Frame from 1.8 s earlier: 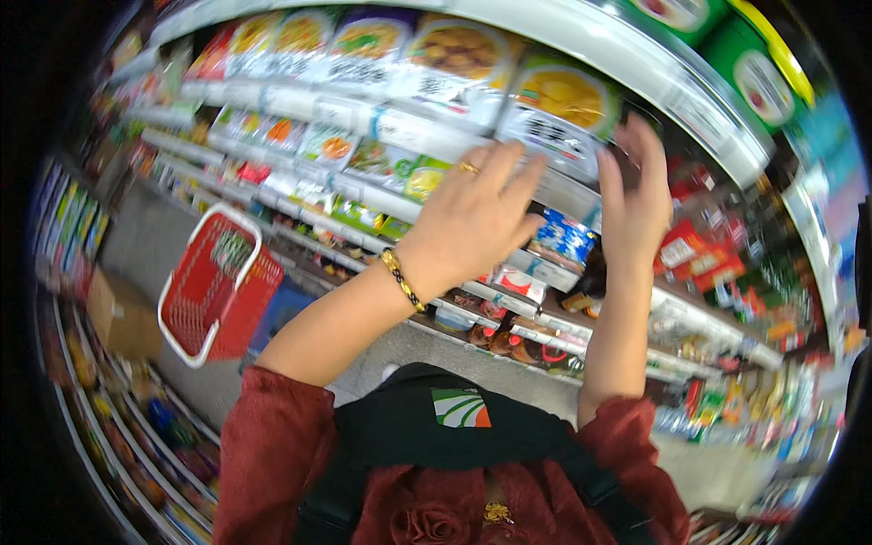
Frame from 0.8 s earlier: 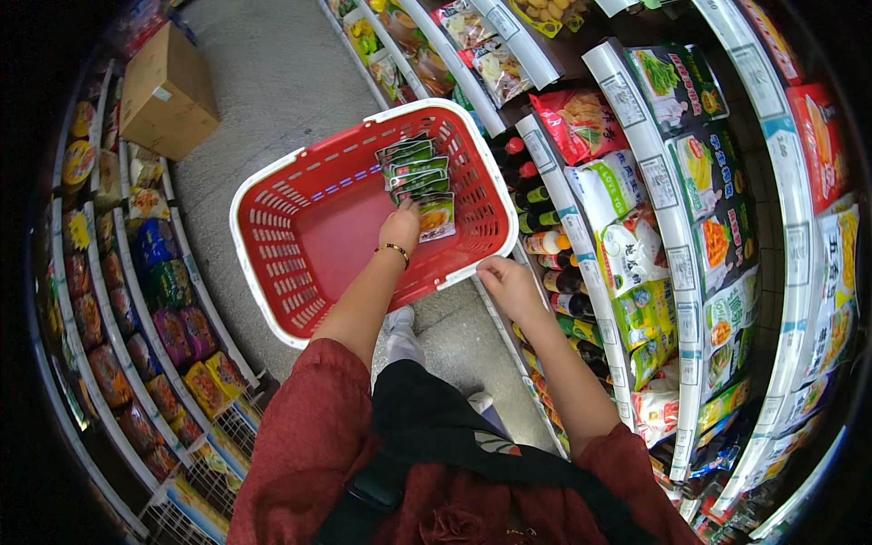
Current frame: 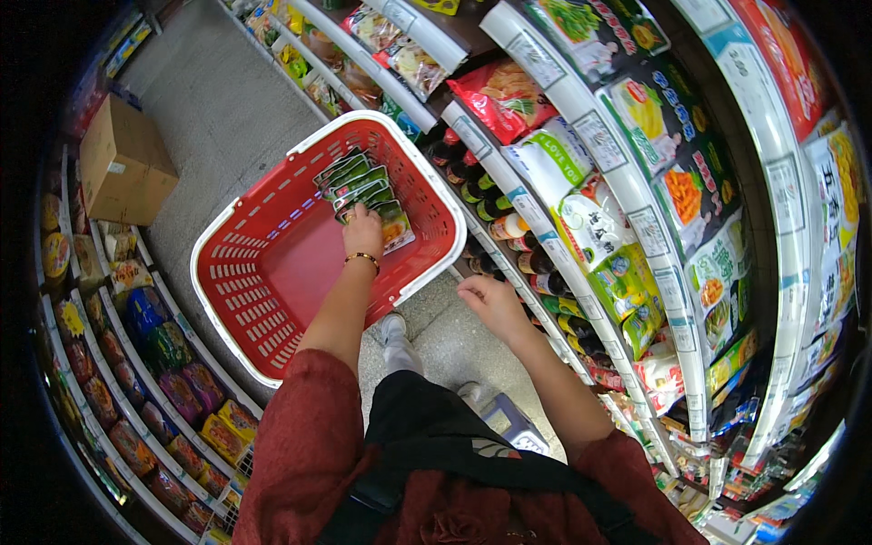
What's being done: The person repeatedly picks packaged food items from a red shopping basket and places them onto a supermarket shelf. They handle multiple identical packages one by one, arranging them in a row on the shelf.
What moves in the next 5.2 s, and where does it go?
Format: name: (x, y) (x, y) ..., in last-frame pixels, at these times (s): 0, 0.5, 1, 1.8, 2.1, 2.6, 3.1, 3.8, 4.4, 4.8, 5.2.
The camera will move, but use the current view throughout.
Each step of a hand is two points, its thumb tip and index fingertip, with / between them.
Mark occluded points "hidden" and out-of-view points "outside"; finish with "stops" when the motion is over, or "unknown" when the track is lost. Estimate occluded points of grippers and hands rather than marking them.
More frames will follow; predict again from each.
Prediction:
green and white pickled lettuce packet: (392, 229) (579, 379) (729, 457) (787, 446) (797, 414) (792, 414) (794, 409) (793, 409) (794, 412) (793, 413) (791, 424)
left hand: (373, 223)/(372, 221) (557, 378)/(559, 378) (699, 481)/(697, 468) (776, 451)/(770, 449) (788, 416)/(801, 402) (759, 440)/(773, 439) (762, 439)/(776, 430) (759, 444)/(778, 433) (758, 442)/(770, 429) (765, 440)/(777, 429) (765, 458)/(774, 451)
right hand: (463, 294)/(462, 290) (582, 370)/(611, 319) (730, 462)/(727, 452) (761, 465)/(772, 452) (775, 430)/(779, 421) (770, 431)/(770, 425) (778, 418)/(783, 415) (795, 407)/(802, 394) (770, 426)/(779, 412) (768, 429)/(781, 412) (759, 469)/(761, 463)

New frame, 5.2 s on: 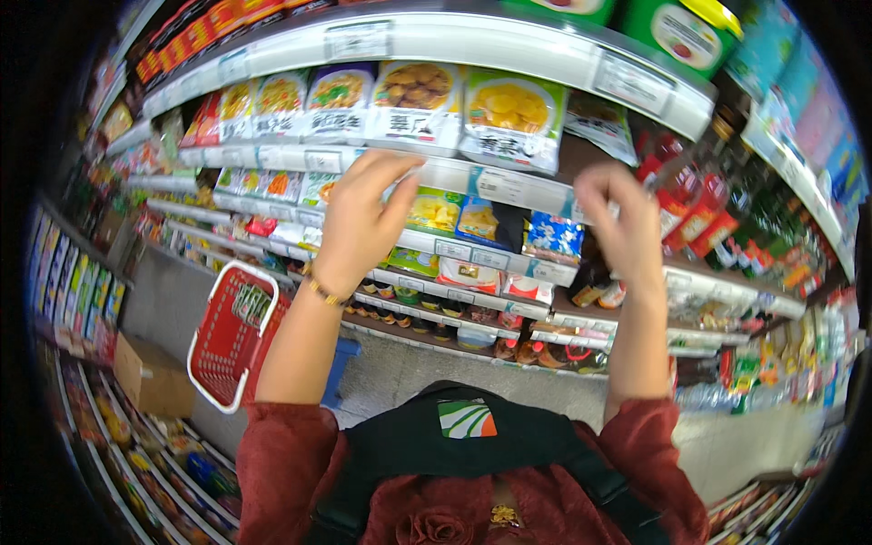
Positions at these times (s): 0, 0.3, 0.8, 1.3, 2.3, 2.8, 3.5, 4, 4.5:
green and white pickled lettuce packet: hidden hidden (256, 313) (277, 313) (264, 267) (542, 246) (617, 131) (604, 124) (592, 125)
left hand: (415, 188)/(421, 169) (328, 340)/(332, 337) (255, 326)/(256, 326) (268, 325)/(269, 321) (243, 256)/(246, 247) (508, 272)/(515, 254) (608, 197)/(597, 143) (632, 205)/(609, 148) (634, 205)/(606, 162)
right hand: (567, 198)/(571, 193) (411, 343)/(414, 340) (274, 308)/(277, 308) (289, 308)/(290, 299) (298, 260)/(304, 270) (574, 279)/(587, 247) (642, 147)/(638, 127) (625, 112)/(629, 93) (614, 121)/(615, 110)

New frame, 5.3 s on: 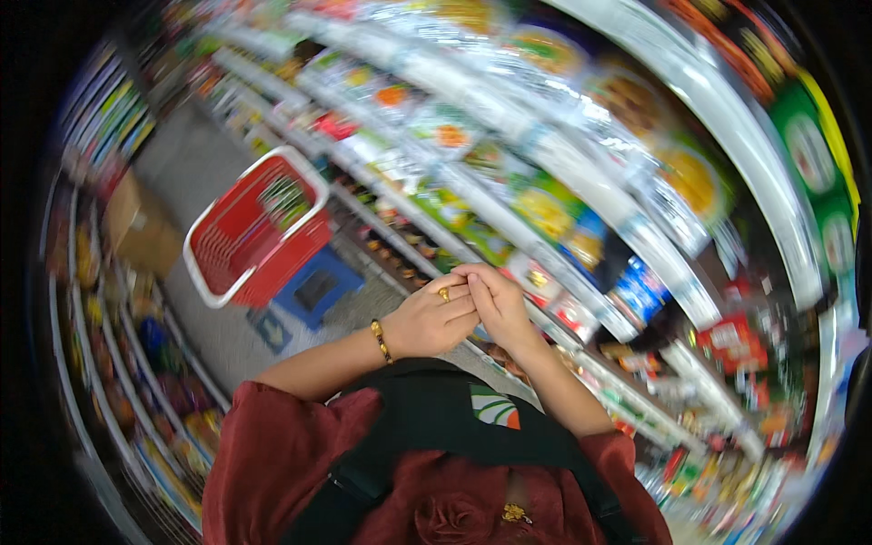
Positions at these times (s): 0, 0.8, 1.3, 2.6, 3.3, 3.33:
green and white pickled lettuce packet: hidden (297, 218) (280, 214) (657, 303) (712, 335) (708, 341)
left hand: (472, 325)/(476, 320) (286, 228)/(287, 228) (276, 220)/(278, 219) (616, 319)/(622, 317) (698, 367)/(700, 366) (696, 376)/(698, 374)
right hand: (469, 281)/(460, 274) (313, 213)/(315, 210) (308, 210)/(309, 206) (637, 369)/(631, 355) (710, 386)/(719, 358) (711, 387)/(721, 358)

